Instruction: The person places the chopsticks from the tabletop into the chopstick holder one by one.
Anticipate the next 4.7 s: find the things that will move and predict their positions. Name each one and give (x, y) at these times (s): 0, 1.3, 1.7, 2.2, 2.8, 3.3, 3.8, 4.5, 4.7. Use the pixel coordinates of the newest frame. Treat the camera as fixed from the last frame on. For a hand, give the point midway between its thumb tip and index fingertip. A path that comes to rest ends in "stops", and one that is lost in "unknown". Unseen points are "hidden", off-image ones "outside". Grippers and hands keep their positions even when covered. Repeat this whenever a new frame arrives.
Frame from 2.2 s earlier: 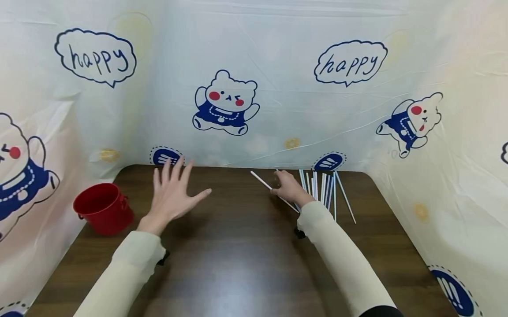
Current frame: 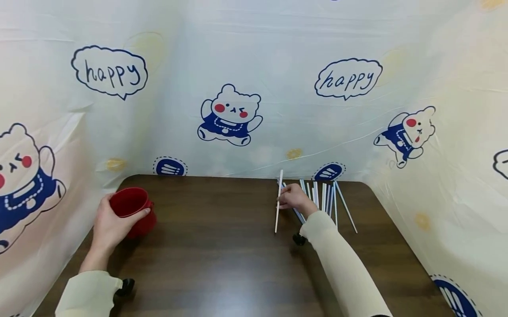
red bucket-shaped holder: (133, 212) (245, 214) (252, 216) (258, 215) stops
white chopstick: (279, 201) (263, 161) (261, 179) (261, 189) stops
left hand: (124, 201) (239, 208) (247, 209) (254, 208) stops
right hand: (272, 196) (254, 161) (254, 178) (253, 191) (259, 185) (278, 189) (283, 198) (277, 203) (277, 201)

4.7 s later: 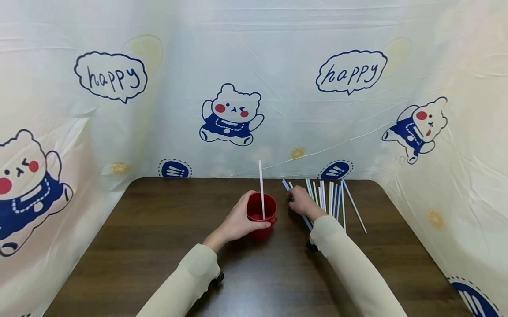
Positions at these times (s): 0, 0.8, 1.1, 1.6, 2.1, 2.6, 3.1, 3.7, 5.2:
blue chopstick: (298, 207) (294, 207) (293, 210) (294, 211) (296, 193) (299, 173) (294, 162) (281, 176) (267, 190)
right hand: (281, 201) (286, 203) (286, 203) (287, 207) (290, 188) (294, 167) (290, 156) (275, 171) (269, 182)

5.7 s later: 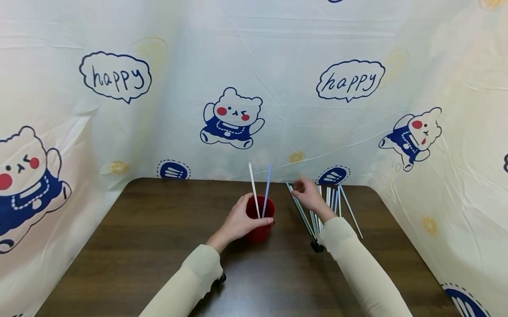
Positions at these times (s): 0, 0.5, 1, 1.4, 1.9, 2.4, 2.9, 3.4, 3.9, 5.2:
blue chopstick: (300, 210) (300, 210) (300, 210) (299, 210) (295, 210) (291, 211) (292, 216) (289, 209) (296, 189) (278, 183)
right hand: (285, 188) (289, 200) (289, 203) (288, 207) (286, 206) (287, 207) (287, 213) (283, 207) (290, 187) (269, 186)

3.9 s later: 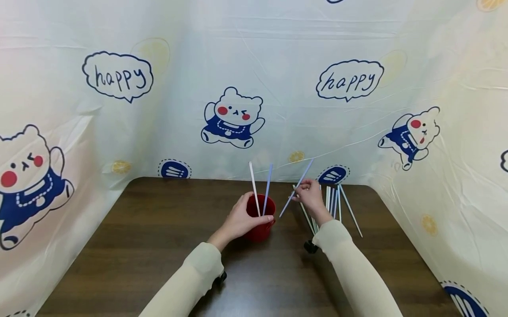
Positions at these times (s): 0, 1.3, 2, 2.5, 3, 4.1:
blue chopstick: (296, 188) (278, 181) (268, 192) stops
right hand: (291, 186) (269, 185) (260, 197) (270, 190) (286, 197) (291, 206)

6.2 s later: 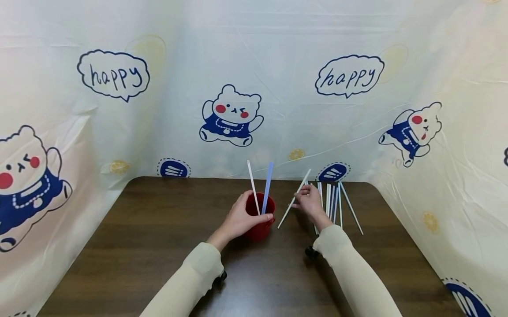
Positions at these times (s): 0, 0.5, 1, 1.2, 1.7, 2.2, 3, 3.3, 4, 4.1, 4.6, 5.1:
pale green chopstick: (294, 199) (298, 183) (303, 170) (298, 171) (288, 176) (274, 183) (266, 189) stops
right hand: (290, 192) (295, 177) (301, 165) (296, 165) (284, 171) (266, 184) (266, 188) (276, 182) (301, 190) (304, 194) (311, 203) (309, 206)

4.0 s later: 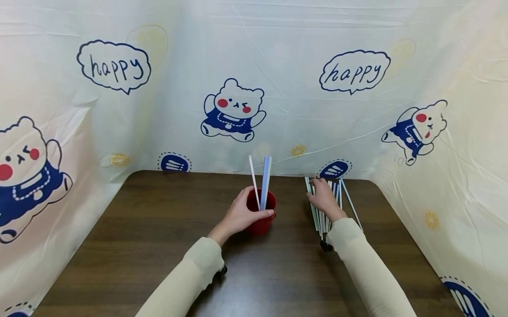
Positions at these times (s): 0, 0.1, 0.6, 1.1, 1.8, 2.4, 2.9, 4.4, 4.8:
right hand: (302, 187) (305, 191) (312, 200) (310, 203) (299, 201) (304, 202) (302, 204) (297, 201) (296, 202)

